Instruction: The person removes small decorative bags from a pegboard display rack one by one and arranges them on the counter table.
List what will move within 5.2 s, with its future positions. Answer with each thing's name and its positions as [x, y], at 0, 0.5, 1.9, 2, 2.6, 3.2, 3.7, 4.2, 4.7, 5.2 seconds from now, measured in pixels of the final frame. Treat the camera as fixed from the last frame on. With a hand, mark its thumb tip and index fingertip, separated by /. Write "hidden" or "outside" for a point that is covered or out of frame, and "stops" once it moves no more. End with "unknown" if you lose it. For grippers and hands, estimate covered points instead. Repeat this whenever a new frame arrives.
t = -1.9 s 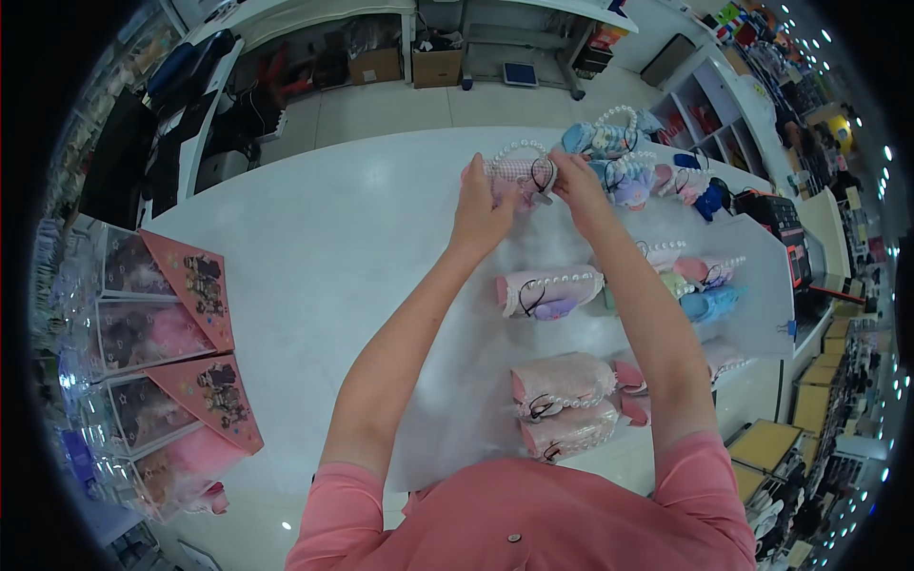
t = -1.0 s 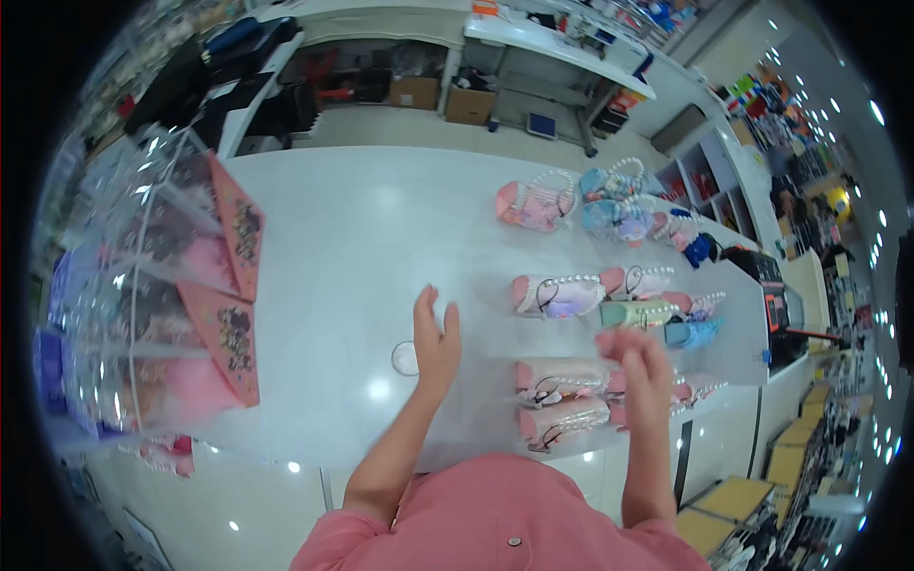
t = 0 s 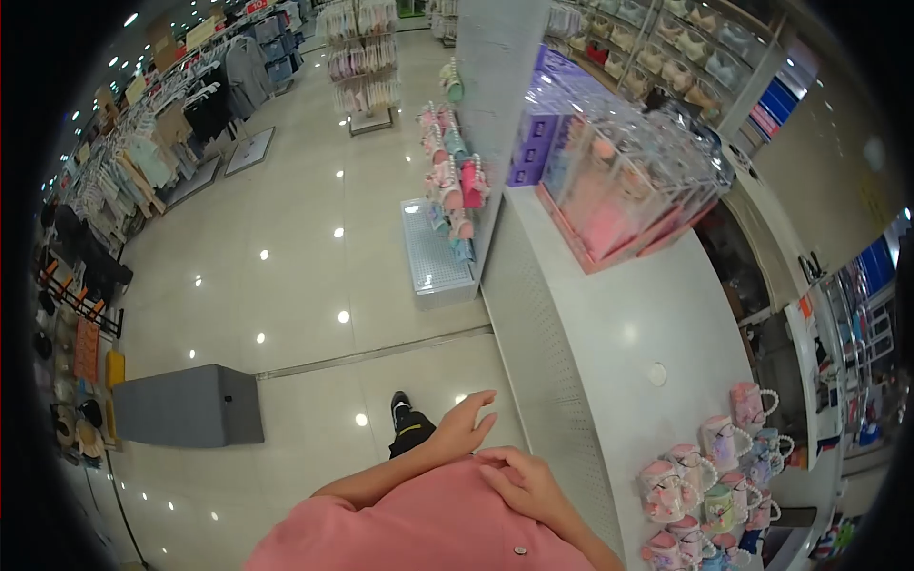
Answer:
light green bag with pearl handle: [451, 81] [451, 81] [451, 81] [451, 81] [450, 79] [390, 88] [362, 147] [383, 237] [515, 345] [641, 448]
left hand: [495, 418]/[492, 395] [326, 327]/[327, 305] [347, 133]/[351, 131] [364, 113]/[368, 111] [440, 70]/[448, 67] [384, 86]/[390, 80] [352, 142]/[369, 136] [380, 218]/[403, 213] [512, 318]/[537, 315] [624, 418]/[641, 402]
right hand: [485, 472]/[482, 455] [280, 336]/[283, 326] [368, 116]/[373, 119] [396, 113]/[403, 115] [436, 81]/[453, 82] [374, 94]/[398, 93] [334, 155]/[360, 163] [349, 243]/[370, 279] [472, 353]/[502, 401] [604, 482]/[651, 496]

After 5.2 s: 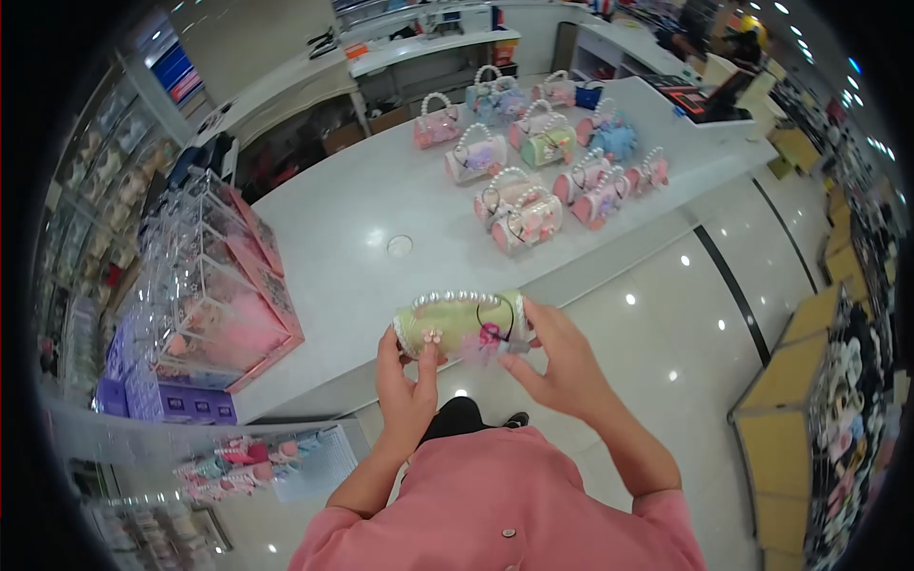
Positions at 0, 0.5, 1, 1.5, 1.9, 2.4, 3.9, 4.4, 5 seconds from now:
light green bag with pearl handle: [463, 325] [410, 79] [411, 65] [426, 106] stops
left hand: [431, 346]/[412, 321] [390, 98]/[377, 91] [396, 69]/[394, 71] [409, 101]/[411, 108] [405, 104]/[405, 114] [350, 133]/[368, 129] outside outside outside
right hand: [505, 364]/[522, 300] [441, 71]/[446, 53] [424, 46]/[427, 53] [440, 88]/[442, 99] [445, 87]/[451, 96] [438, 104]/[435, 94] outside outside [241, 489]/[234, 476]

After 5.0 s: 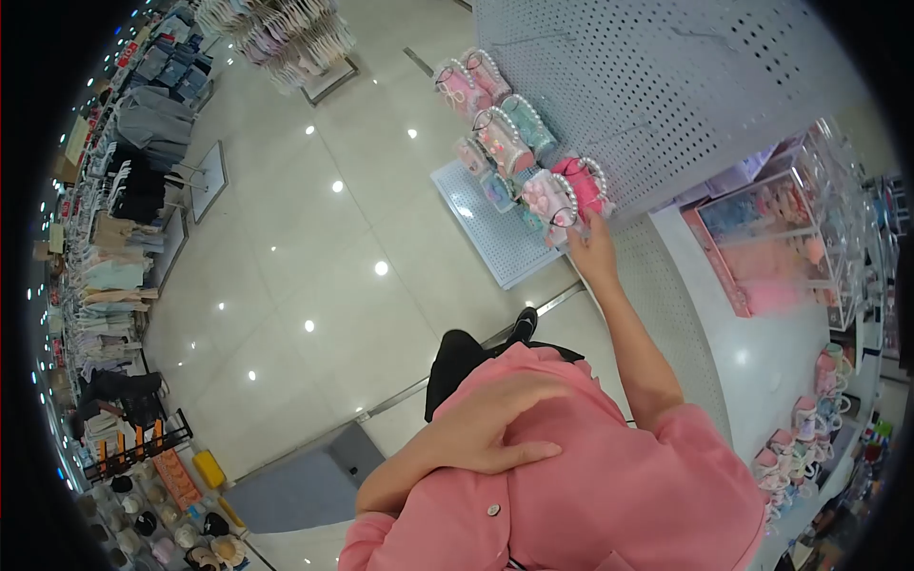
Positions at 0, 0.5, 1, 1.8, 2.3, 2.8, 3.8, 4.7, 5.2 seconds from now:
pale pink bow bag with pearl handle: [550, 203] [547, 198] [485, 240] [498, 359] [576, 435] [701, 432] [764, 436] stops
left hand: [555, 453]/[572, 395] [405, 291]/[441, 247] [422, 207]/[434, 188] [480, 364]/[492, 338] [566, 445]/[576, 422] [701, 434]/[709, 419] [763, 439]/[769, 422] stops
right hand: [571, 225]/[584, 210] [562, 205]/[564, 208] [500, 237]/[505, 234] [532, 396]/[539, 384] [606, 480]/[612, 472] [719, 464]/[728, 455] [776, 453]/[788, 452] [764, 452]/[771, 447] [765, 449]/[771, 443]

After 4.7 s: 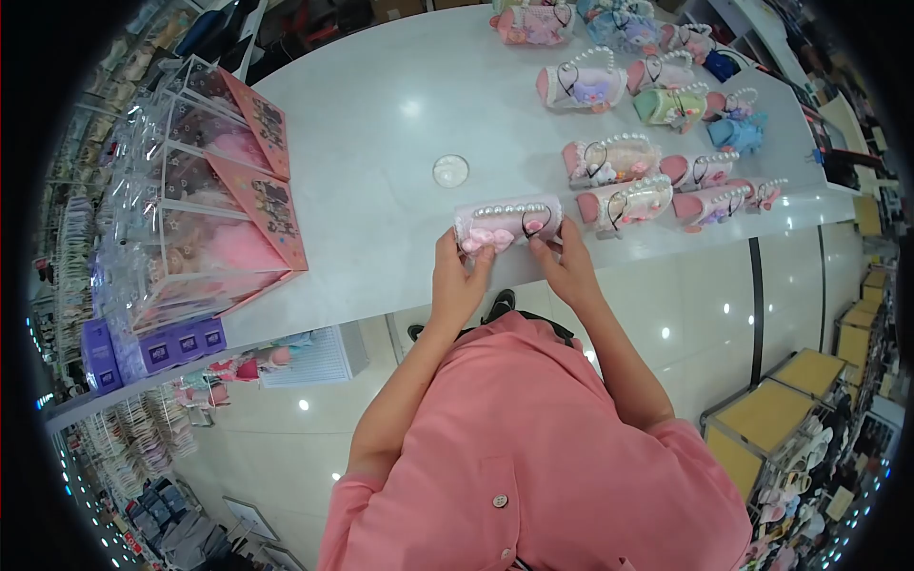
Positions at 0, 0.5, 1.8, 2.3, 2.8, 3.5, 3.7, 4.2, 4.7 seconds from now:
hot pink bag with pearl handle: [236, 370] [236, 370] [236, 370] [236, 370] [233, 370] [249, 426] [266, 439] [292, 444] [367, 430]
left hand: [490, 248]/[463, 224] [485, 248]/[459, 223] [379, 388]/[349, 366] [301, 478]/[291, 470] [274, 480]/[270, 476] [245, 462]/[242, 455] [255, 462]/[251, 454] [278, 458]/[283, 453] [346, 447]/[345, 442]
right hand: [535, 241]/[547, 211] [530, 239]/[539, 210] [410, 390]/[408, 379] [290, 446]/[289, 437] [225, 380]/[221, 368] [227, 423]/[229, 419] [241, 441]/[240, 436] [275, 461]/[271, 453] [368, 449]/[359, 437]

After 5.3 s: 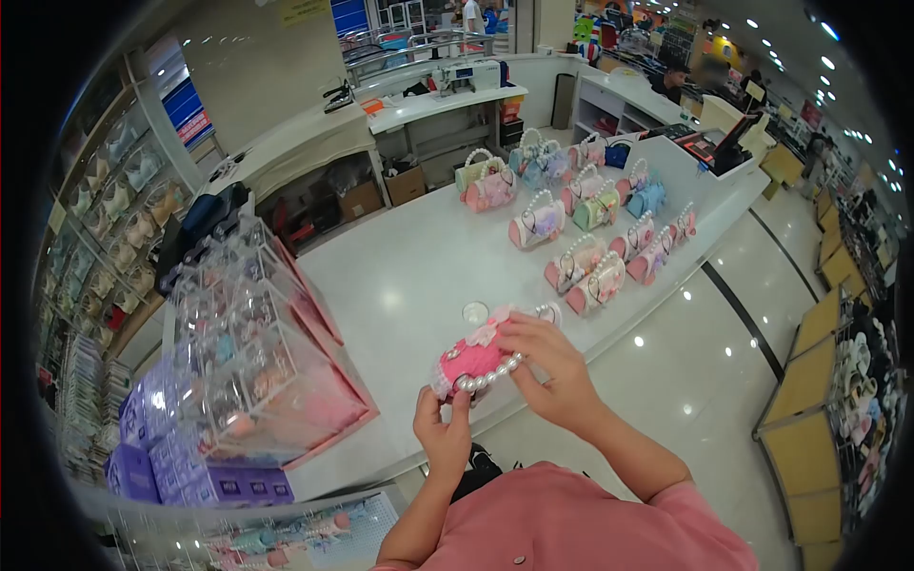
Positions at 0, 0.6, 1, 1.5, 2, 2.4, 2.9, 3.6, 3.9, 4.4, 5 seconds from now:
hot pink bag with pearl handle: [476, 358] [504, 295] stops
left hand: [463, 391]/[457, 388] [484, 300]/[481, 306] [489, 300]/[485, 304] [487, 311]/[485, 315] [479, 311]/[483, 314] [466, 336]/[466, 335] [468, 434]/[459, 435] outside outside outside outside
right hand: [517, 364]/[503, 342] [519, 270]/[512, 260] [532, 277]/[527, 261] [535, 293]/[536, 281] [544, 294]/[545, 283] [564, 298]/[563, 273] [558, 310]/[547, 279] outside outside outside outside

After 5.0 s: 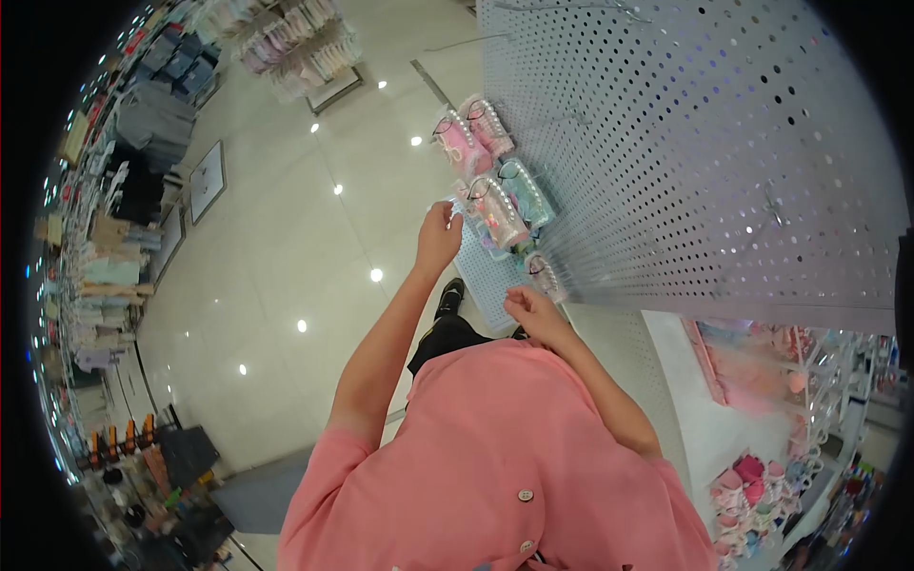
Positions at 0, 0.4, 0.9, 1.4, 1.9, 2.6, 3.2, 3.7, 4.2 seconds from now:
peach flower bag with pearl handle: [496, 214] [497, 210] [481, 215] [509, 347] [597, 528] [752, 538] [794, 463] [791, 454] [804, 478]
left hand: [458, 215]/[449, 204] [479, 184]/[479, 176] [457, 189]/[464, 182] [484, 320]/[491, 302] [584, 500]/[598, 484] [742, 511]/[752, 502] [789, 452]/[790, 441] [784, 442]/[786, 428] [770, 448]/[773, 429]
right hand: [504, 306]/[507, 294] [493, 232]/[504, 230] [472, 239]/[486, 241] [510, 373]/[521, 367] [589, 541]/[590, 537] [734, 547]/[735, 550] [797, 469]/[786, 466] [790, 457]/[781, 452] [782, 512]/[786, 505]

